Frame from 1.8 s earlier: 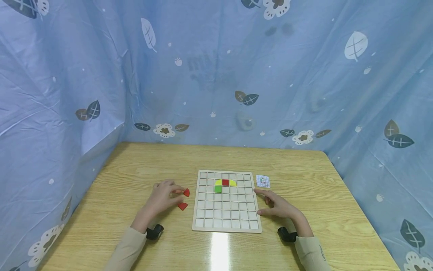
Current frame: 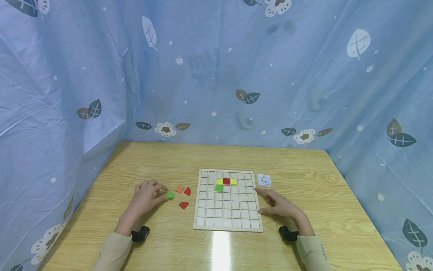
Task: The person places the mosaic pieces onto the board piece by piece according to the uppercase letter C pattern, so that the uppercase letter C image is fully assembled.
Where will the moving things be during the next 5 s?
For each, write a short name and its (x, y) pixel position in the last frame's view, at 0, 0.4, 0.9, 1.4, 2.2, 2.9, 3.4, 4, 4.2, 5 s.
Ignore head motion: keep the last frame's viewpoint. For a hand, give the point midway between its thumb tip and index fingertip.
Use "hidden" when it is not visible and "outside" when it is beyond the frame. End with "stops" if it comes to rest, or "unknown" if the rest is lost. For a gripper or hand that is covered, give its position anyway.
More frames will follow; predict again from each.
green square tile: (170, 194) (177, 196) (188, 194) (200, 194) (215, 194) (219, 195) stops
left hand: (168, 196) (175, 197) (186, 196) (198, 196) (214, 196) (218, 197) (217, 196) (203, 193) (199, 192) (188, 192)

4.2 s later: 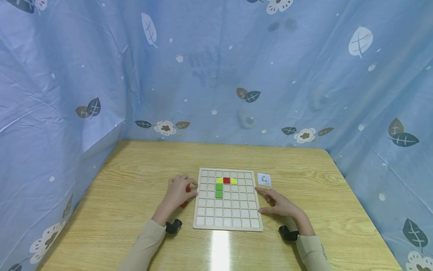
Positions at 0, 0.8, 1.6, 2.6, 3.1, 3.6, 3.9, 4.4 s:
red quarter-circle tile: (188, 189) (184, 189) (191, 191) (213, 203) (214, 204) (216, 203) (218, 203) (220, 203)
left hand: (198, 191) (188, 191) (193, 193) (216, 206) (216, 206) (219, 205) stops

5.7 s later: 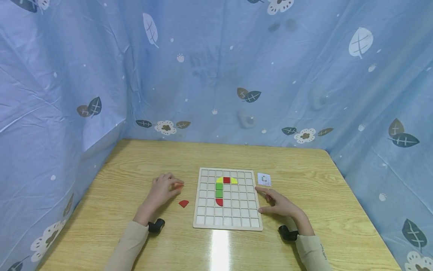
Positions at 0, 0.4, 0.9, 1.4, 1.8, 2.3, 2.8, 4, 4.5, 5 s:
orange square tile: (178, 186) (178, 187) (180, 188) (189, 191) (198, 193) (210, 197) (221, 200) (227, 203) stops
left hand: (183, 188) (179, 188) (180, 189) (189, 192) (198, 195) (211, 200) (220, 203) (225, 205) (213, 203) (198, 203)

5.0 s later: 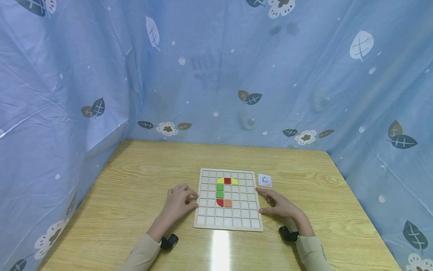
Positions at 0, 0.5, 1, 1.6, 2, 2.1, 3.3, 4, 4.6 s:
red quarter-circle tile: (187, 202) (184, 203) (181, 200) (184, 200) (191, 199) (193, 199) (221, 203) (233, 203) (234, 204)
left hand: (199, 203) (190, 205) (182, 203) (185, 202) (192, 200) (194, 200) (224, 205) (236, 205) (233, 206)

